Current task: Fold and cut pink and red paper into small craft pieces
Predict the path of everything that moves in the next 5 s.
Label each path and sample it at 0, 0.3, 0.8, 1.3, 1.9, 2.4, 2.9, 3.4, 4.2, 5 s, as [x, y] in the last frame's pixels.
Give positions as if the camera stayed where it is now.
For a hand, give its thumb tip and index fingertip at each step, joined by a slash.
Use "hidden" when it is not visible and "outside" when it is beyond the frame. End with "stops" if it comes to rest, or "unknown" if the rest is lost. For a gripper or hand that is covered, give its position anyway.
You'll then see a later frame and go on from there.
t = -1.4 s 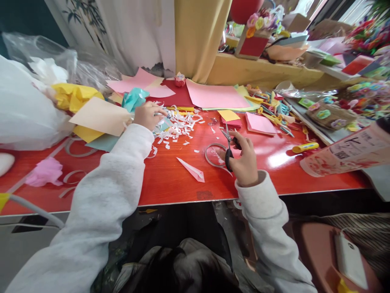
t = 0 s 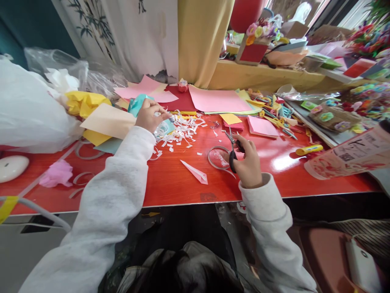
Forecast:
black-handled scissors: [233, 145] [233, 146] [233, 146] [261, 143] [261, 143] [256, 144] [253, 144] [253, 144] [255, 143] [253, 157]
folded pink paper cone: [196, 173] [196, 173] [196, 173] [196, 173] [203, 172] [210, 164] [208, 158] [206, 157] [207, 167] [201, 175]
left hand: [169, 112]/[166, 114] [162, 117]/[166, 115] [157, 110]/[159, 110] [199, 157]/[201, 153] [200, 175]/[201, 171] [217, 169]/[214, 165] [215, 158]/[214, 161] [219, 154]/[210, 162] [213, 168]/[211, 165] [209, 150]/[209, 150]
right hand: [222, 153]/[232, 137] [222, 154]/[232, 137] [222, 153]/[232, 137] [247, 142]/[251, 136] [242, 144]/[251, 134] [239, 145]/[247, 135] [236, 145]/[245, 135] [235, 146]/[243, 135] [239, 145]/[251, 133] [247, 160]/[244, 148]

